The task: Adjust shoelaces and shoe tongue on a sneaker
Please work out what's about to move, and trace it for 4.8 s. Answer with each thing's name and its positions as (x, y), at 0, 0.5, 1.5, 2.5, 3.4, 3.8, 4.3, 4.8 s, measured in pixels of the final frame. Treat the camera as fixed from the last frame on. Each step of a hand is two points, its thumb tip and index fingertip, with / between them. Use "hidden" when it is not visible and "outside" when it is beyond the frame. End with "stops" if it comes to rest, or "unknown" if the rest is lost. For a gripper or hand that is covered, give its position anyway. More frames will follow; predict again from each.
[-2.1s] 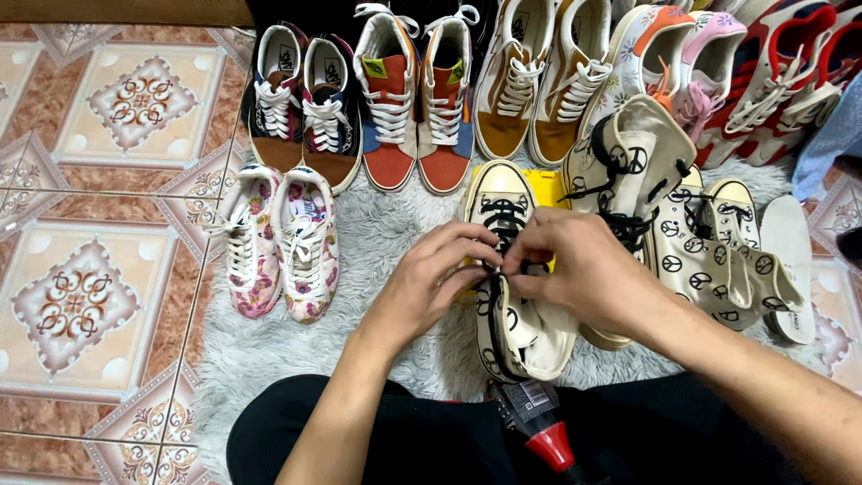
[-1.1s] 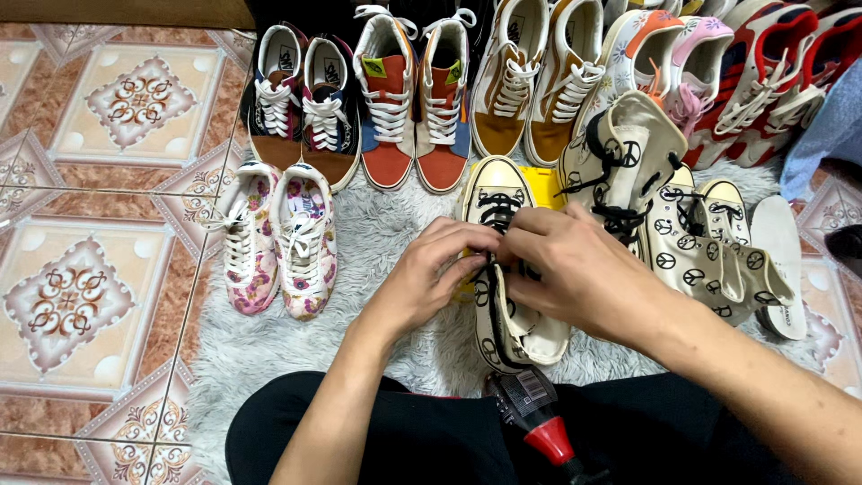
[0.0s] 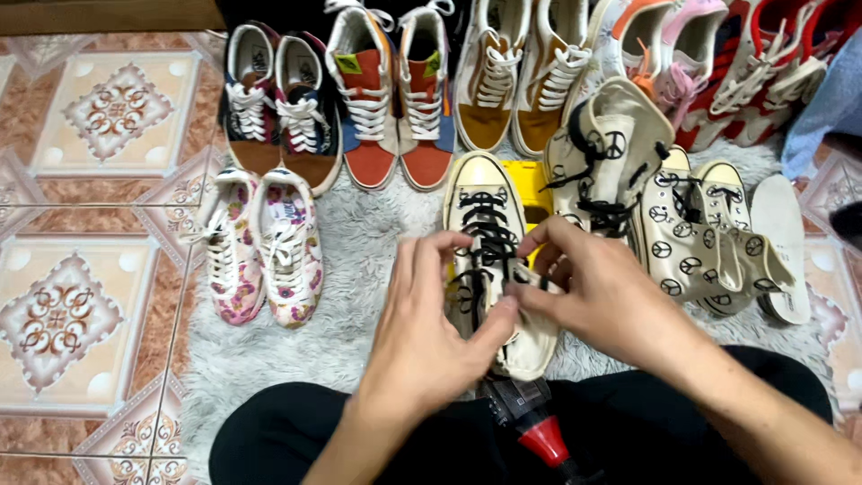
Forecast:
cream peace-sign high-top sneaker with black laces: (496, 261) (484, 294) outside (490, 448) (498, 346) (497, 218) (459, 183) (449, 190)
left hand: (506, 303)/(467, 243) (413, 342)/(415, 334) (455, 436)/(445, 419) (433, 415)/(426, 398) (380, 369)/(366, 370) (423, 293)/(408, 308) (425, 265)/(412, 285) (411, 280)/(401, 297)
right hand: (511, 291)/(521, 263) (485, 357)/(501, 330) (537, 447)/(510, 427) (510, 393)/(512, 397) (544, 354)/(538, 346) (482, 246)/(494, 239) (507, 209)/(503, 198) (475, 232)/(474, 231)

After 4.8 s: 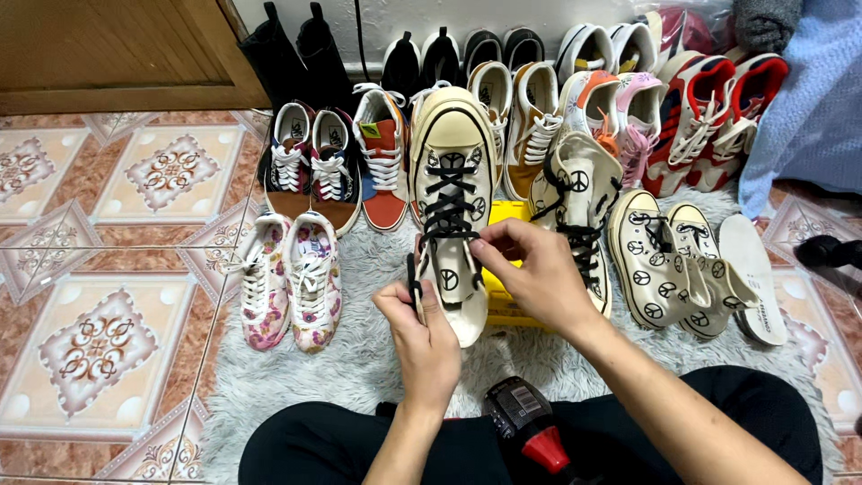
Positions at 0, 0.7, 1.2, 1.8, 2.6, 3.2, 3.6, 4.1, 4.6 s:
cream peace-sign high-top sneaker with black laces: (451, 216) (446, 233) (447, 215) (466, 215) (515, 226) (466, 212) (480, 228) (487, 247) (483, 242)
left hand: (422, 289)/(413, 306) (428, 294)/(419, 311) (424, 297)/(419, 310) (514, 344)/(476, 297) (470, 223)/(501, 216) (401, 214)/(473, 210) (382, 228)/(484, 227) (388, 243)/(495, 242) (372, 250)/(494, 240)
right hand: (472, 247)/(472, 248) (433, 239)/(438, 236) (476, 271)/(489, 281) (481, 278)/(484, 296) (513, 350)/(508, 312) (516, 239)/(505, 228) (491, 254)/(477, 244) stops

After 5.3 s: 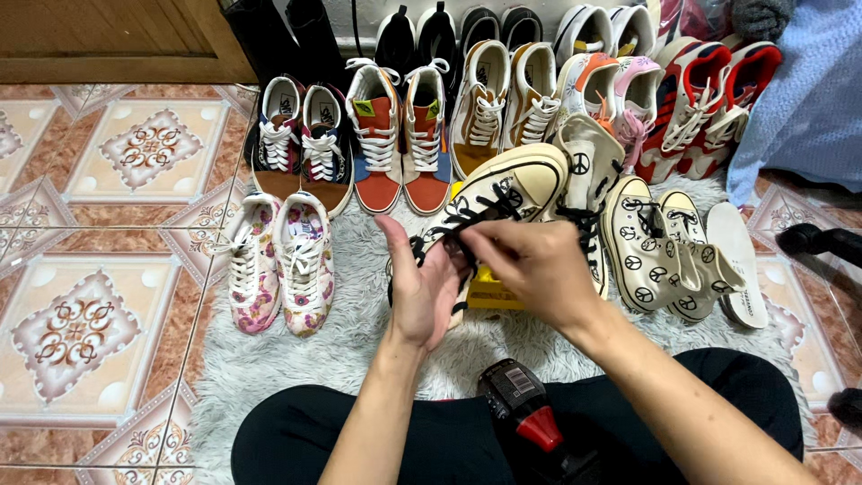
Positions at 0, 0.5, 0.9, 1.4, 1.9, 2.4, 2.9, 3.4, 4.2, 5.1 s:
cream peace-sign high-top sneaker with black laces: (481, 216) (491, 215) (485, 217) (495, 217) (493, 216) (494, 212) (474, 202) (479, 198) (485, 206) (476, 222)
left hand: (367, 227)/(493, 239) (373, 234)/(488, 224) (364, 230)/(491, 219) (374, 228)/(503, 223) (371, 227)/(499, 210) (361, 225)/(504, 216) (369, 220)/(476, 193) (398, 225)/(476, 206) (374, 226)/(492, 217) (387, 216)/(479, 222)
right hand: (472, 233)/(469, 233) (488, 248)/(482, 246) (495, 242)/(486, 241) (487, 233)/(485, 230) (499, 250)/(497, 246) (483, 269)/(483, 266) (497, 284)/(491, 280) (496, 265)/(494, 251) (520, 219)/(537, 197) (533, 191)/(564, 177)

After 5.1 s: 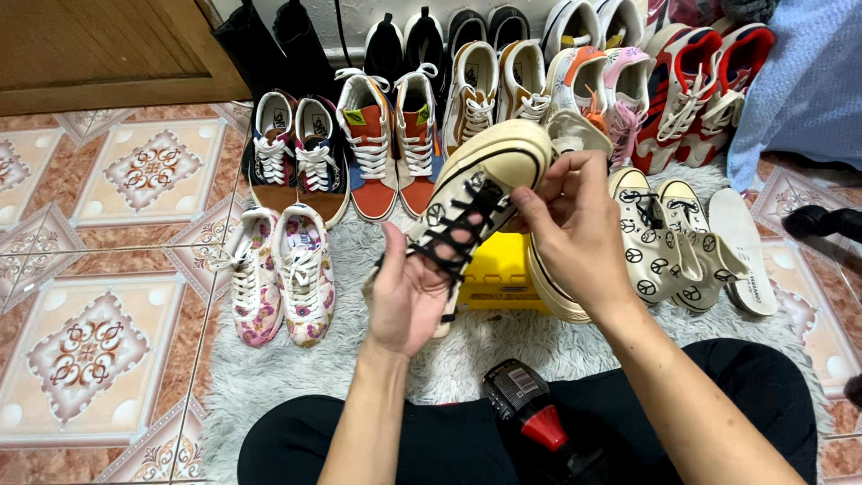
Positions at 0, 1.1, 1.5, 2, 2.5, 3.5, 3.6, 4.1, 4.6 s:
cream peace-sign high-top sneaker with black laces: (465, 222) (438, 243) (439, 246) (435, 247) (437, 248) (443, 243) stops
left hand: (377, 221)/(467, 223) (469, 227)/(463, 230) (463, 225)/(465, 231) (461, 223)/(466, 237) (457, 226)/(455, 230) (464, 231)/(465, 226) (463, 232)/(461, 223) (471, 239)/(468, 231) (474, 233)/(471, 227)
right hand: (520, 189)/(550, 173) (504, 199)/(516, 170) (511, 200)/(524, 171) (511, 201)/(523, 174) (503, 212)/(518, 181) (515, 208)/(530, 175) (517, 212)/(531, 179) (513, 187)/(523, 155) (504, 188)/(514, 157)

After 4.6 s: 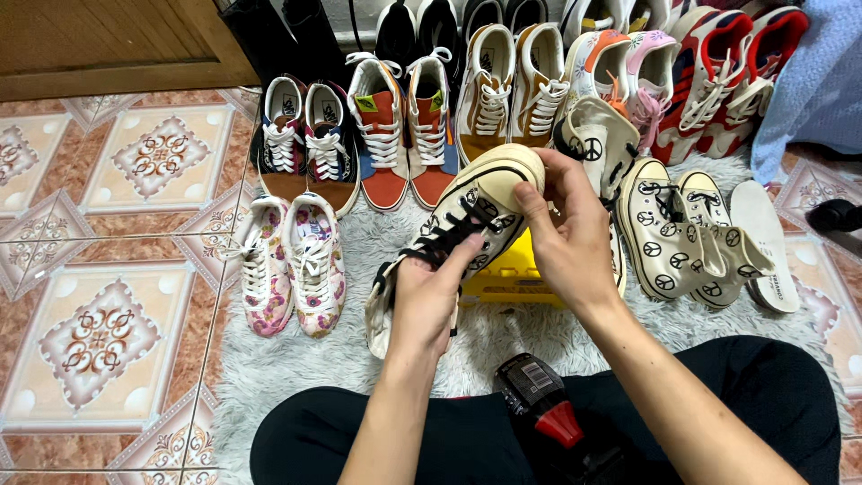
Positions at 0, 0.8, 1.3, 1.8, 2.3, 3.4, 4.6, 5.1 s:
left hand: (491, 230)/(487, 223) (417, 219)/(465, 230) (400, 229)/(457, 217) (426, 216)/(465, 206) (405, 221)/(457, 209) (353, 237)/(460, 221) (346, 236)/(468, 213) (343, 243)/(458, 212)
right hand: (523, 182)/(533, 149) (535, 181)/(545, 144) (497, 229)/(497, 219) (473, 243)/(472, 243) (475, 251)/(473, 252) (466, 261)/(471, 263) stops

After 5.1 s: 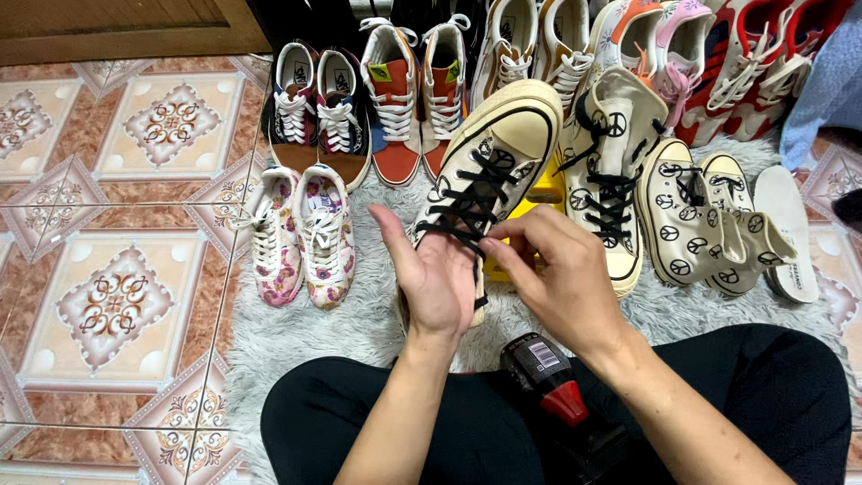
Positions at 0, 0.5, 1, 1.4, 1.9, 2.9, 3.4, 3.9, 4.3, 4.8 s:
left hand: (362, 213)/(479, 185) (376, 208)/(500, 189) (371, 213)/(495, 186) (385, 206)/(511, 188) (362, 215)/(479, 188) (369, 217)/(484, 196) (369, 214)/(478, 192) (373, 216)/(483, 194) (365, 212)/(489, 184) (384, 212)/(495, 193)
right hand: (488, 239)/(488, 235) (494, 240)/(491, 242) (503, 233)/(499, 225) (474, 225)/(473, 220) (480, 217)/(480, 217) (496, 203)/(492, 203) (500, 225)/(501, 222) (510, 225)/(507, 229) (526, 205)/(518, 193) (503, 206)/(501, 197)

